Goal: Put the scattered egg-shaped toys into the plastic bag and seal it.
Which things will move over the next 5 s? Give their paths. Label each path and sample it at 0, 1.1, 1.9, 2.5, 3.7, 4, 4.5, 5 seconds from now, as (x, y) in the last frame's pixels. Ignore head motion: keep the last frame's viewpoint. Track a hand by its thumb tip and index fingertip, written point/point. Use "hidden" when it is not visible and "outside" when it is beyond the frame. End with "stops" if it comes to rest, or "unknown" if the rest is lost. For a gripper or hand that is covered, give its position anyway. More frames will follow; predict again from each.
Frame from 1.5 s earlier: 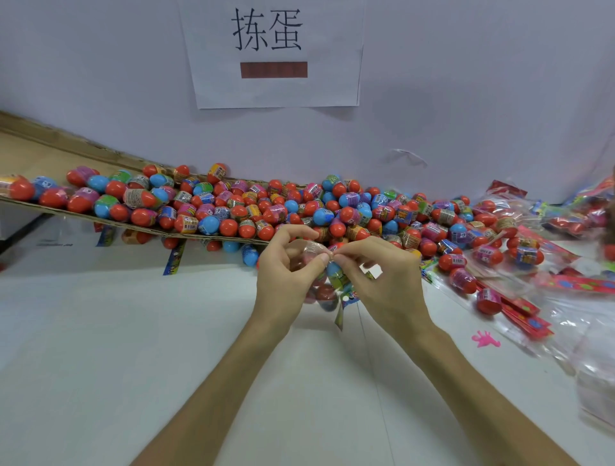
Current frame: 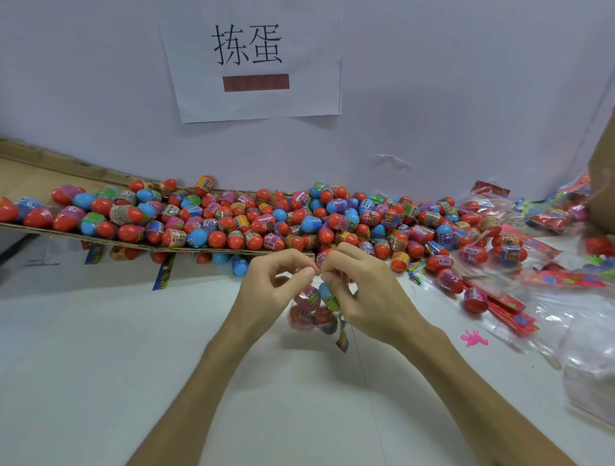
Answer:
clear bag of toy eggs with dark blue header: (316, 307) (435, 145) hidden hidden hidden hidden hidden hidden
clear plastic bag with red header: hidden hidden hidden (500, 266) (482, 254) (480, 236) (480, 223) (334, 247)
clear plastic bag with red header: hidden hidden hidden hidden (491, 260) (483, 247) (485, 228) (351, 246)
left hand: (310, 269)/(319, 272) (291, 252)/(301, 249) (324, 299)/(334, 283) (325, 298)/(334, 280) (324, 299)/(334, 281) (325, 299)/(335, 282) (326, 298)/(335, 280) (329, 262)/(313, 246)
right hand: (327, 274)/(326, 280) (453, 205)/(454, 187) (383, 262)/(371, 256) (476, 259)/(478, 244) (486, 236)/(492, 231) (519, 223)/(525, 209) (468, 228)/(493, 194) (330, 271)/(332, 219)

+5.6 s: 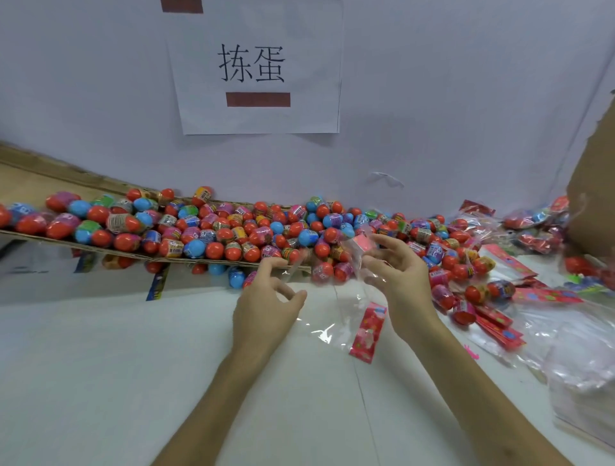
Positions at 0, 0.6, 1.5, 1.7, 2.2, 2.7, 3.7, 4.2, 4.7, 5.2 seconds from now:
clear plastic bag with red header: (359, 258) (294, 258) (302, 266) (298, 271) (299, 268) (285, 265) (282, 271) stops
clear plastic bag with red header: (338, 319) (344, 342) stops
red toy egg with orange-brown label: (396, 277) (396, 277) (396, 277) (396, 277) (394, 277) (329, 270) (295, 274) (293, 273) (294, 274) (286, 270)
red toy egg with pink label: hidden hidden hidden hidden (342, 273) (342, 273) (342, 273) (339, 284) (339, 284) (330, 281)
red toy egg with blue label: hidden hidden hidden hidden (360, 267) (360, 267) (360, 267) (358, 282) (360, 288) (375, 292)
left hand: (304, 289)/(286, 263) (278, 253)/(326, 276) (303, 268)/(312, 264) (300, 267)/(309, 265) (292, 263)/(298, 261) (286, 260)/(293, 255) (282, 262)/(285, 256) (282, 261)/(286, 257) (284, 263)/(287, 258) (278, 260)/(284, 256)
right hand: (363, 256)/(373, 235) (322, 308)/(310, 309) (326, 280)/(326, 280) (322, 280)/(322, 283) (386, 275)/(385, 265) (334, 270)/(336, 258) (348, 271)/(360, 243) (336, 291)/(336, 275) (339, 289)/(332, 271) (352, 262)/(341, 244)

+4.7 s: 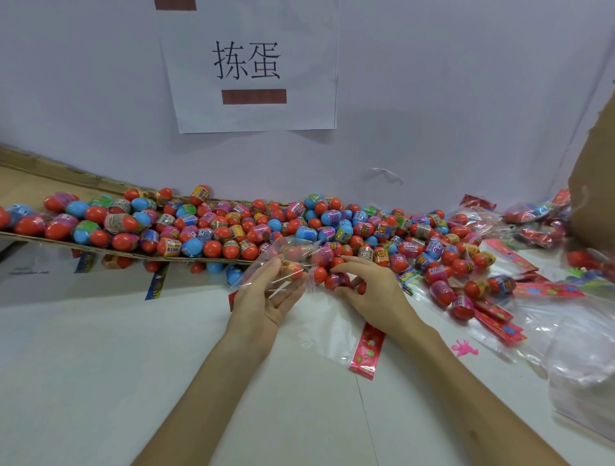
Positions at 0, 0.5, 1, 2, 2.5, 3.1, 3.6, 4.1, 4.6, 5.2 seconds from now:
clear plastic bag with red header: (281, 267) (276, 266) (277, 264) (293, 270) (290, 268) (294, 268) (284, 267) (285, 266) (276, 263) (281, 253)
red toy egg with orange-brown label: (291, 271) (283, 267) (287, 267) (300, 284) (296, 284) (292, 282) (283, 278) (292, 282) (272, 273) (271, 272)
red toy egg with yellow label: hidden (332, 245) (308, 260) (307, 263) (293, 260) (287, 261) (274, 258) (288, 258) (275, 254) (274, 247)
red toy egg with pink label: (337, 281) (327, 278) (314, 274) (329, 264) (312, 262) (309, 261) (298, 253) (307, 256) (302, 256) (305, 246)
red toy egg with blue label: (358, 284) (372, 289) (349, 303) (365, 281) (352, 289) (331, 320) (316, 322) (333, 267) (306, 276) (302, 267)
left hand: (281, 260)/(284, 255) (275, 258)/(281, 254) (276, 254)/(283, 243) (307, 271)/(313, 261) (304, 269)/(317, 260) (302, 269)/(315, 262) (287, 264)/(296, 259) (300, 267)/(312, 261) (300, 271)/(313, 267) (302, 263)/(322, 270)
right hand: (338, 286)/(331, 268) (348, 258)/(338, 240) (317, 278)/(313, 261) (327, 268)/(335, 256) (327, 270)/(318, 255) (343, 251)/(345, 251) (315, 319)/(314, 311) (328, 276)/(339, 260) (321, 288)/(300, 273) (306, 278)/(306, 286)

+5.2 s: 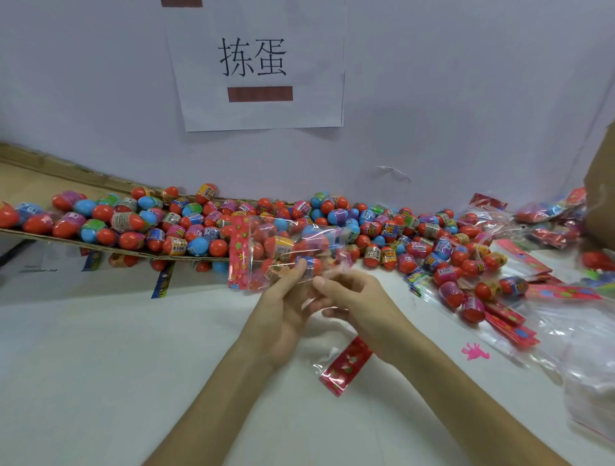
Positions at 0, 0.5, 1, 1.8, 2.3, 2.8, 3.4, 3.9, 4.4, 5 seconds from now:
clear plastic bag with red header: (286, 253) (334, 247) (345, 280) (345, 280) (334, 286) (334, 284) (328, 298) (298, 276) (301, 275) (331, 258)
red toy egg with orange-brown label: (277, 272) (339, 260) (357, 301) (360, 296) (349, 303) (350, 303) (349, 313) (319, 293) (316, 297) (344, 271)
red toy egg with yellow label: (280, 247) (332, 240) (332, 302) (333, 290) (317, 294) (323, 307) (314, 315) (288, 299) (291, 300) (320, 268)
red toy egg with pink label: (311, 246) (373, 223) (339, 249) (337, 247) (323, 259) (320, 269) (322, 290) (286, 266) (292, 267) (320, 238)
red toy egg with blue label: (308, 267) (362, 242) (348, 275) (350, 270) (337, 279) (348, 263) (343, 287) (310, 260) (314, 260) (344, 234)
left hand: (309, 263)/(328, 270) (283, 247)/(310, 236) (332, 273)/(332, 260) (355, 299)/(345, 275) (334, 301)/(340, 284) (340, 279)/(335, 258) (322, 267)/(330, 266) (277, 241)/(296, 244) (283, 242)/(300, 241) (328, 316)/(331, 281)
right hand: (312, 279)/(312, 286) (375, 249)/(379, 259) (364, 259)/(360, 265) (349, 253)/(352, 247) (331, 266)/(338, 248) (331, 276)/(339, 251) (343, 266)/(346, 266) (318, 279)/(323, 273) (313, 283)/(317, 267) (346, 260)/(350, 250)

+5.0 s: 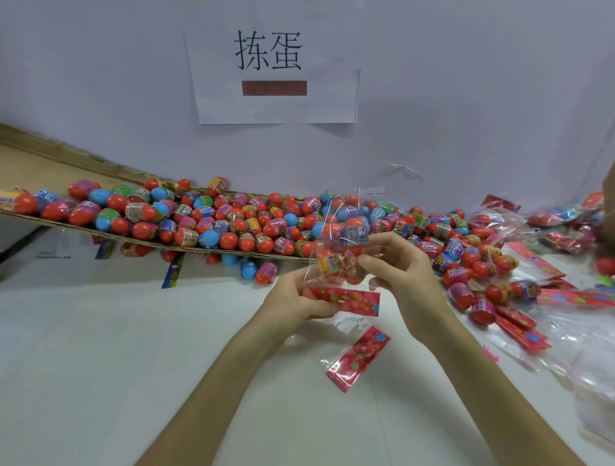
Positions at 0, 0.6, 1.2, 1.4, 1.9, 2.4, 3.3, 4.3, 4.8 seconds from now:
clear plastic bag with red header: (341, 255) (338, 266) (345, 284) (345, 282) (337, 275) (341, 288) (341, 290) (349, 305) (349, 307)
red toy egg with orange-brown label: (354, 268) (346, 284) (356, 303) (358, 300) hidden hidden hidden (351, 323) (355, 323)
red toy egg with yellow label: (330, 264) (317, 274) hidden hidden hidden hidden hidden hidden hidden
red toy egg with pink label: (331, 233) (329, 251) (332, 272) (332, 268) (328, 268) (340, 282) (340, 281) (344, 285) (351, 284)
red toy egg with blue label: (355, 231) (354, 249) (355, 272) (356, 266) (350, 264) (355, 288) (357, 291) (367, 307) (371, 306)
left hand: (336, 312)/(340, 278) (347, 279)/(342, 259) (363, 292)/(355, 273) (352, 285)/(353, 271) (350, 283)/(343, 258) (352, 298)/(347, 262) (347, 298)/(347, 272) (357, 300)/(362, 286) (364, 298)/(368, 279)
right hand: (357, 257)/(361, 247) (351, 268)/(353, 230) (354, 258)/(364, 257) (376, 239)/(389, 220) (369, 257)/(362, 249) (357, 288)/(344, 268) (365, 286)/(356, 279) (357, 284)/(353, 269) (364, 284)/(360, 271)

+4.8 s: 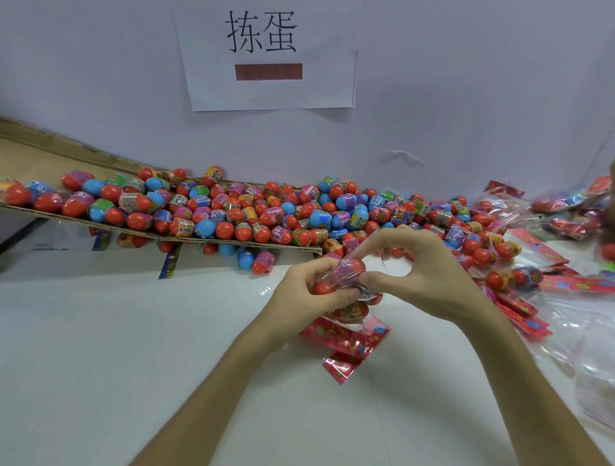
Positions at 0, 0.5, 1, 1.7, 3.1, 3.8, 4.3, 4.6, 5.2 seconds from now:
clear plastic bag with red header: (346, 296) (347, 295) (340, 284) (334, 267) (316, 279) (341, 316) (339, 318) (336, 320) (337, 324)
red toy egg with orange-brown label: (352, 311) (352, 314) (348, 302) (348, 282) (329, 299) (351, 333) (348, 335) (337, 338) (337, 340)
red toy egg with yellow label: hidden hidden hidden (318, 283) (299, 299) (325, 328) (323, 331) (317, 333) (317, 335)
red toy egg with pink label: (348, 272) (342, 276) (328, 265) (316, 254) (303, 273) (335, 301) (334, 304) stops
red toy egg with blue label: (368, 294) (372, 297) (360, 279) (348, 254) (331, 273) (357, 308) (355, 309) (349, 316) (351, 317)
left hand: (361, 286)/(365, 267) (359, 289)/(360, 273) (351, 276)/(348, 262) (336, 247)/(343, 243) (291, 231)/(312, 232) (336, 254)/(350, 243) (337, 262)/(354, 250) (333, 262)/(353, 258) (334, 264)/(352, 264)
right hand: (361, 273)/(357, 259) (363, 274)/(362, 272) (374, 230)/(357, 225) (346, 250)/(351, 249) (352, 246)/(344, 246) (339, 252)/(336, 240) (335, 258)/(333, 250) (345, 254)/(339, 249) (370, 233)/(368, 232)

